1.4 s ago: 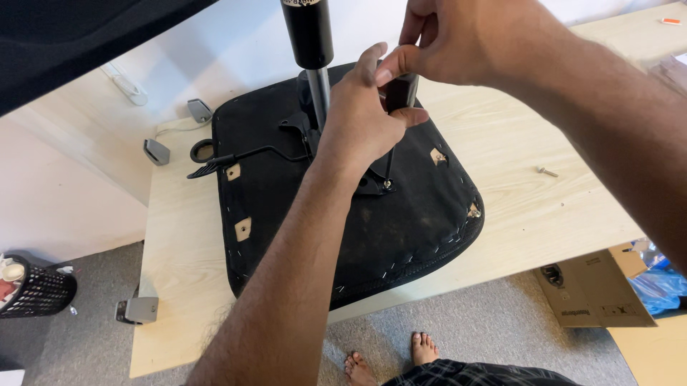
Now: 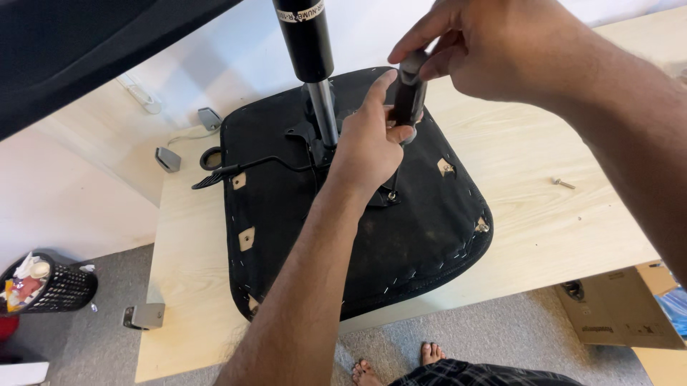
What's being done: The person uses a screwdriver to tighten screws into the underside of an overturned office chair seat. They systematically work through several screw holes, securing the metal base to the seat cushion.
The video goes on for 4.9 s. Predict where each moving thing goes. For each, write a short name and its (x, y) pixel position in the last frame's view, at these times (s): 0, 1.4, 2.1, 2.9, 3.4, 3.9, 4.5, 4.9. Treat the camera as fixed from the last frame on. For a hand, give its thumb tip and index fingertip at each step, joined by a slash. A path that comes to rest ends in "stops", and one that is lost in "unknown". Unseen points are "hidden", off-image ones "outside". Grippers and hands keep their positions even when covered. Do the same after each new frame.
black screwdriver with grey cap: (406, 114) (421, 111) (413, 118) (412, 120) (410, 120) (405, 127) (403, 127) (396, 121)
silver screw: (392, 196) (393, 193) (379, 196) (378, 196) (380, 197) stops
left hand: (415, 130)/(393, 74) (430, 132)/(410, 71) (418, 134)/(407, 72) (424, 138)/(403, 74) (418, 137)/(404, 81) (430, 145)/(401, 72) (422, 146)/(392, 71) (405, 131)/(391, 74)
right hand: (430, 62)/(412, 49) (436, 58)/(429, 48) (427, 69)/(416, 62) (436, 76)/(426, 63) (415, 92)/(417, 63) (404, 83)/(422, 76) (405, 86)/(408, 71) (404, 68)/(392, 63)

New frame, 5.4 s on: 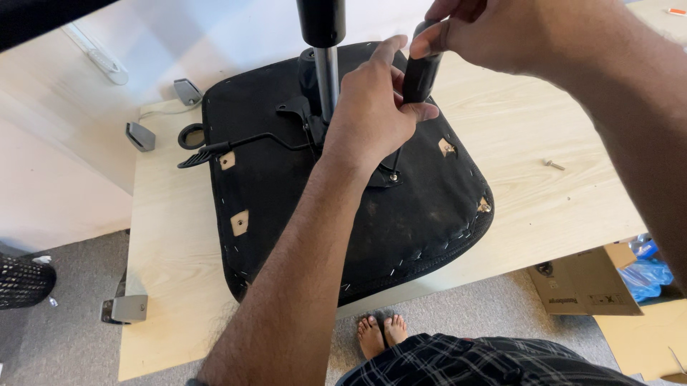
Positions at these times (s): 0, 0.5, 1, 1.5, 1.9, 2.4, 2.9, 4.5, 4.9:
black screwdriver with grey cap: (416, 90) (411, 92) (398, 88) (405, 95) (406, 94) (405, 96) (409, 98) (409, 96) (400, 93)
left hand: (438, 111)/(401, 38) (426, 115)/(402, 34) (411, 103)/(405, 55) (416, 108)/(411, 64) (412, 105)/(412, 65) (410, 110)/(413, 71) (417, 117)/(421, 85) (419, 123)/(401, 54) (416, 108)/(400, 64)
right hand: (424, 31)/(423, 28) (433, 23)/(427, 22) (440, 40)/(426, 25) (394, 180)/(397, 168) (393, 181)/(393, 172) (394, 180)/(396, 174) (462, 15)/outside (444, 18)/(429, 29) (426, 34)/(418, 18)

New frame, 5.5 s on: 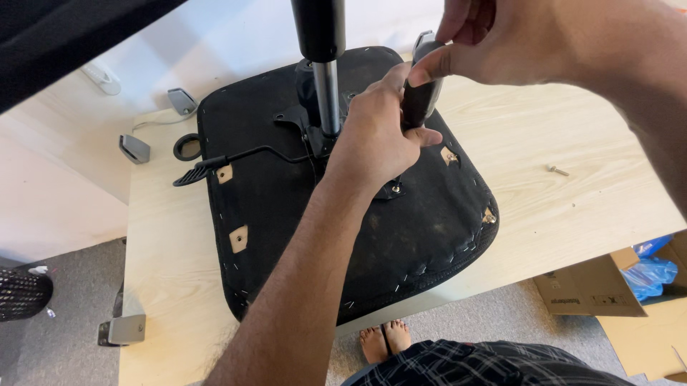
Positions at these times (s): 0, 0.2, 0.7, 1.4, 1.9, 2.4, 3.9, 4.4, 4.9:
left hand: (441, 134)/(418, 78) (420, 130)/(421, 72) (438, 138)/(401, 69) (444, 132)/(419, 89) (426, 134)/(414, 59) (425, 124)/(417, 76) (440, 125)/(414, 115) (421, 117)/(425, 107) (437, 126)/(413, 104)
right hand: (432, 60)/(454, 41) (443, 39)/(422, 32) (438, 51)/(443, 33) (416, 56)/(432, 30) (443, 73)/(450, 38) (442, 68)/(431, 32) (418, 73)/(429, 53) (422, 60)/(434, 42) (431, 61)/(426, 30)

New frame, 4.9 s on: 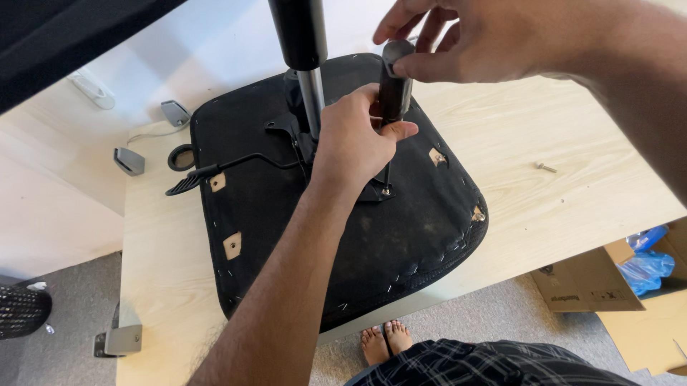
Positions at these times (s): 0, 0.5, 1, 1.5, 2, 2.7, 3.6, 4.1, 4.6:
black screwdriver with grey cap: (392, 110) (388, 114) (392, 112) (378, 117) (325, 127) (239, 196) (155, 262) (155, 246) (154, 252)
silver screw: (545, 167) (545, 167) (545, 167) (545, 167) (545, 167) (549, 146) (266, 235) (256, 244) (258, 246)
left hand: (417, 126)/(394, 106) (391, 124)/(390, 107) (391, 121)/(400, 110) (393, 130)/(387, 107) (355, 141)/(331, 110) (275, 203)/(244, 181) (195, 266)/(161, 246) (192, 252)/(161, 233) (191, 259)/(160, 239)
right hand: (406, 63)/(400, 34) (395, 78)/(388, 58) (393, 75)/(403, 50) (450, 68)/(442, 36) (556, 171)/(553, 157) (537, 156)/(543, 153) (302, 208)/(294, 198) (306, 215)/(297, 208) (307, 218)/(306, 209)

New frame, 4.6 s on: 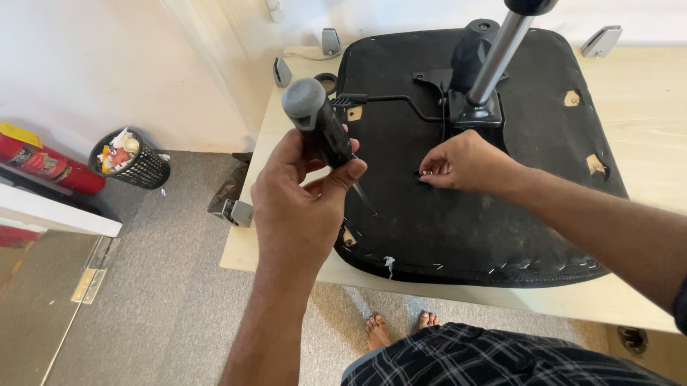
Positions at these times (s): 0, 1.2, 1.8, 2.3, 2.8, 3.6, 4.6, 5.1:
black screwdriver with grey cap: (334, 146) (403, 188) (387, 186) stops
silver screw: (424, 175) hidden (443, 160) (443, 163) (436, 173) (428, 173) (423, 165) (422, 166)
left hand: (361, 164)/(342, 136) (425, 219)/(406, 185) (408, 206)/(405, 177) (408, 202)/(405, 180) (407, 197)/(403, 177) (407, 198)/(403, 184) (404, 198)/(405, 179) (405, 197)/(402, 184)
right hand: (425, 179)/(424, 171) (429, 158)/(430, 161) (430, 151)/(426, 166) (430, 154)/(426, 167) (429, 177)/(416, 163) (428, 178)/(421, 169) (425, 182)/(423, 176) (411, 176)/(447, 180)

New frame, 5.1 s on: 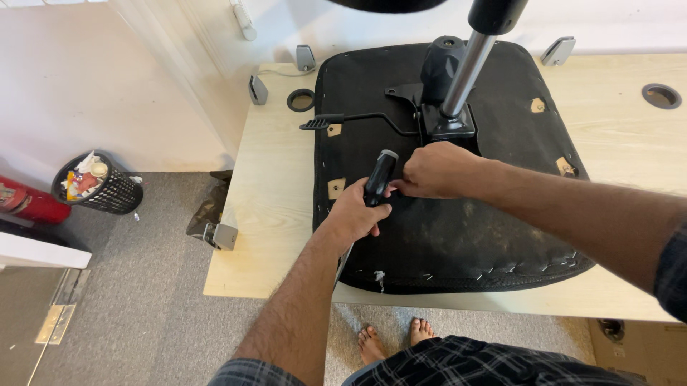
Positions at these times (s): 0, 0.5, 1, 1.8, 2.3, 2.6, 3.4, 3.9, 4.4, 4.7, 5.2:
right hand: (395, 188)/(430, 191) (411, 191)/(411, 181) (407, 191)/(420, 187) (403, 187)/(429, 191) (406, 192)/(415, 177) (401, 191)/(430, 190) (413, 194)/(411, 178) (402, 194)/(436, 200) (412, 196)/(409, 186) (405, 193)/(420, 180) (411, 193)/(414, 183)

